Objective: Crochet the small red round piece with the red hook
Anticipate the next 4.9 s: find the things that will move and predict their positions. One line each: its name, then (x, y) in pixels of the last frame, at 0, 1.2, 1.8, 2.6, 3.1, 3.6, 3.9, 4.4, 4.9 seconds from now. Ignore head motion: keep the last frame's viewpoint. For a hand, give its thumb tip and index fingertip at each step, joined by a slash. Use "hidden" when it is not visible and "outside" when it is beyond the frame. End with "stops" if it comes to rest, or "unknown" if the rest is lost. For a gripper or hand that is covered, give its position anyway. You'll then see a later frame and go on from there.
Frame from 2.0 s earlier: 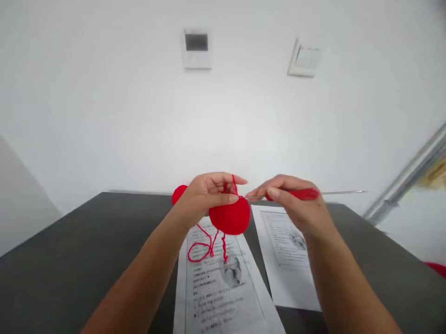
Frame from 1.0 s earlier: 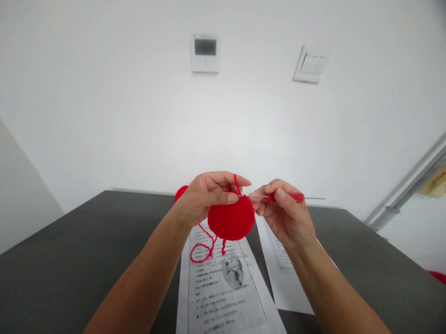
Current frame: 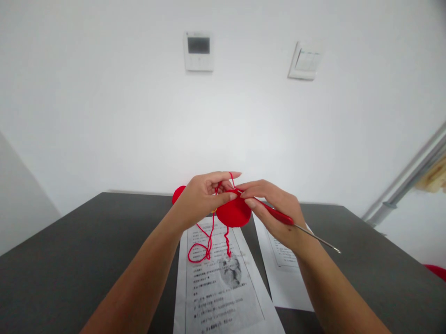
small red round crochet piece: (233, 211) (222, 210) (225, 209) (215, 215) (213, 217) (209, 220) (207, 225) (209, 228) (217, 220)
red-handled crochet hook: (280, 215) (266, 224) (278, 220) (289, 213) (292, 214) (296, 220) (295, 220) (293, 217) (286, 218)
left hand: (239, 194)/(241, 175) (226, 163)/(243, 185) (243, 199)/(247, 185) (235, 204)/(240, 190) (233, 211)/(240, 200) (229, 217)/(237, 208) (227, 227)/(232, 222) (227, 233)/(235, 227) (234, 212)/(233, 209)
right hand: (248, 202)/(239, 201) (238, 211)/(228, 205) (244, 208)/(237, 203) (254, 207)/(246, 204) (257, 216)/(247, 212) (262, 225)/(248, 226) (261, 229)/(249, 231) (262, 229)/(254, 229) (249, 214)/(241, 211)

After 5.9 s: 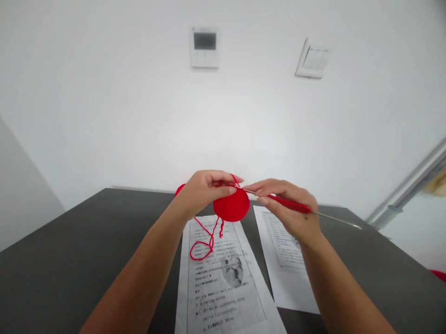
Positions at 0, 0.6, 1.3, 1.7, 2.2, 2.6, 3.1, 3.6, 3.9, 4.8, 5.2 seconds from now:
small red round crochet piece: (231, 205) (228, 211) (227, 216) (227, 216) (226, 217) (227, 213) (226, 207) (225, 206) (225, 207) (234, 205) (240, 205)
red-handled crochet hook: (293, 205) (291, 200) (299, 204) (299, 201) (298, 205) (300, 208) (284, 222) (275, 226) (281, 219) (276, 220) (273, 224)
left hand: (240, 190)/(242, 186) (238, 195)/(242, 185) (238, 200)/(245, 191) (239, 200)/(246, 190) (238, 200)/(244, 190) (239, 197)/(242, 187) (234, 190)/(237, 181) (230, 189)/(236, 182) (231, 190)/(236, 183) (244, 191)/(242, 175) (248, 187)/(248, 177)
right hand: (259, 200)/(255, 199) (261, 199)/(261, 198) (267, 207)/(265, 207) (271, 203)/(269, 203) (268, 206)/(265, 207) (264, 206)/(259, 206) (250, 209)/(240, 207) (247, 210)/(238, 210) (248, 205)/(239, 206) (247, 205)/(243, 201) (249, 203)/(244, 200)

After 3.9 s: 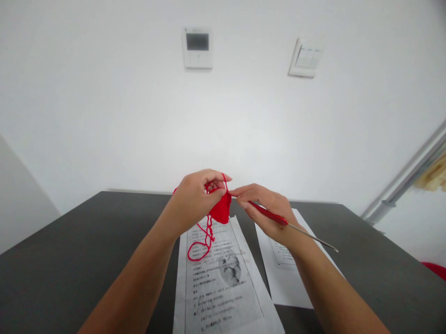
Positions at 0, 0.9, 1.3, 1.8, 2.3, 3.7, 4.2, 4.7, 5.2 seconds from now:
small red round crochet piece: (220, 207) (229, 205) (234, 204) (230, 200) (221, 197) (225, 218) (226, 205) stops
red-handled crochet hook: (275, 217) (269, 218) (267, 223) (258, 220) (269, 212) (275, 189) (272, 189) (273, 190) (283, 190)
left hand: (225, 190)/(231, 183) (238, 191)/(236, 175) (242, 187)/(242, 177) (238, 185)/(235, 170) (227, 184)/(228, 171) (238, 199)/(242, 189) (234, 190)/(233, 184) (233, 189)/(231, 188) (234, 191)/(233, 189)
right hand: (242, 205)/(233, 205) (241, 204)/(237, 201) (243, 203)/(238, 199) (239, 200)/(234, 195) (243, 200)/(236, 197) (266, 186)/(259, 192) (262, 179)/(256, 185) (262, 179)/(256, 183) (265, 182)/(261, 189)

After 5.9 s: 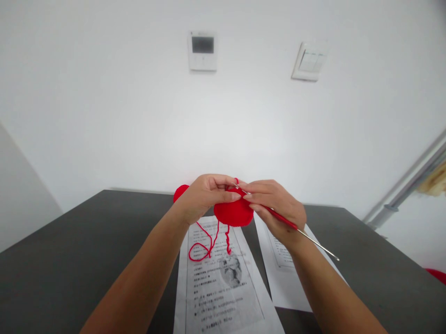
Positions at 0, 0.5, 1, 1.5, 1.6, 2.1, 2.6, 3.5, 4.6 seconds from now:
small red round crochet piece: (233, 209) (239, 194) (230, 204) (226, 215) (226, 215) (220, 213) (219, 214) (209, 216) (217, 220)
red-handled crochet hook: (282, 218) (275, 215) (280, 215) (279, 211) (279, 212) (282, 218) (288, 219) (295, 220) (293, 204)
left hand: (243, 197)/(244, 188) (244, 186)/(245, 177) (239, 192)/(247, 186) (241, 205)/(246, 193) (243, 204)/(249, 189) (238, 203)/(248, 185) (239, 203)/(247, 186) (229, 211)/(247, 198) (238, 219)/(235, 215)
right hand: (250, 207)/(242, 202) (250, 197)/(245, 191) (250, 200)/(245, 199) (246, 205)/(242, 207) (247, 206)/(242, 205) (250, 211)/(242, 206) (253, 213)/(247, 206) (261, 221)/(253, 220) (267, 210)/(262, 208)

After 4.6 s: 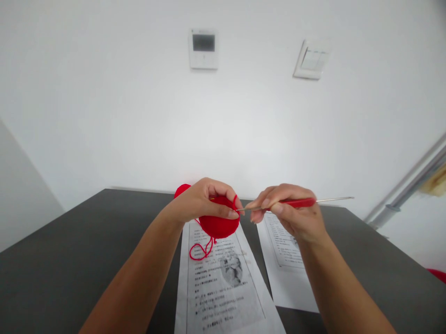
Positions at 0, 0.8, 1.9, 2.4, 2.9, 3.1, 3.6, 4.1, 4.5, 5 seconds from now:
small red round crochet piece: (219, 219) (227, 211) (229, 207) (229, 206) (230, 204) (229, 204) (233, 207) (230, 204) (231, 202) (233, 201)
red-handled crochet hook: (296, 203) (283, 217) (293, 202) (296, 206) (291, 211) (288, 213) (276, 215) (272, 219) (272, 220) (270, 224)
left hand: (239, 218)/(237, 214) (245, 207)/(249, 197) (238, 193)/(242, 186) (237, 193)/(242, 186) (231, 190)/(243, 185) (230, 190)/(243, 187) (236, 191)/(245, 187) (237, 189)/(241, 177) (241, 187)/(241, 174) (243, 188)/(244, 174)
right hand: (270, 209)/(264, 208) (248, 207)/(239, 206) (265, 196)/(258, 197) (264, 199)/(256, 202) (258, 200)/(247, 204) (254, 200)/(244, 204) (247, 201)/(241, 201) (249, 208)/(238, 202) (249, 207)/(238, 202) (250, 212)/(238, 202)

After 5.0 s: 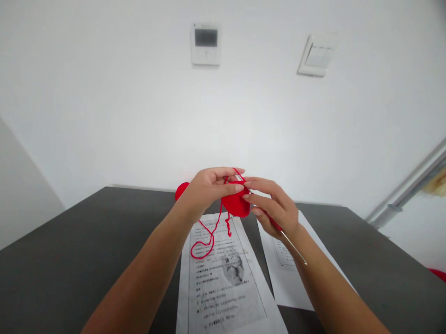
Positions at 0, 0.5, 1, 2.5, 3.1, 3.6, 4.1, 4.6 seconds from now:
small red round crochet piece: (236, 199) (240, 191) (237, 189) (225, 200) (236, 200) (234, 196) (276, 180) (280, 179)
red-handled crochet hook: (275, 224) (270, 218) (269, 216) (268, 224) (274, 218) (259, 198) (288, 186) (293, 190)
left hand: (246, 187)/(247, 173) (247, 183)/(249, 174) (244, 183)/(245, 171) (230, 189)/(237, 186) (236, 184)/(243, 170) (232, 186)/(234, 195) (207, 187)/(214, 177) (223, 200)/(227, 198)
right hand: (253, 211)/(241, 201) (252, 201)/(243, 190) (251, 199)/(242, 189) (244, 211)/(235, 204) (250, 200)/(239, 195) (243, 188)/(234, 190) (286, 177)/(283, 181) (293, 177)/(283, 184)

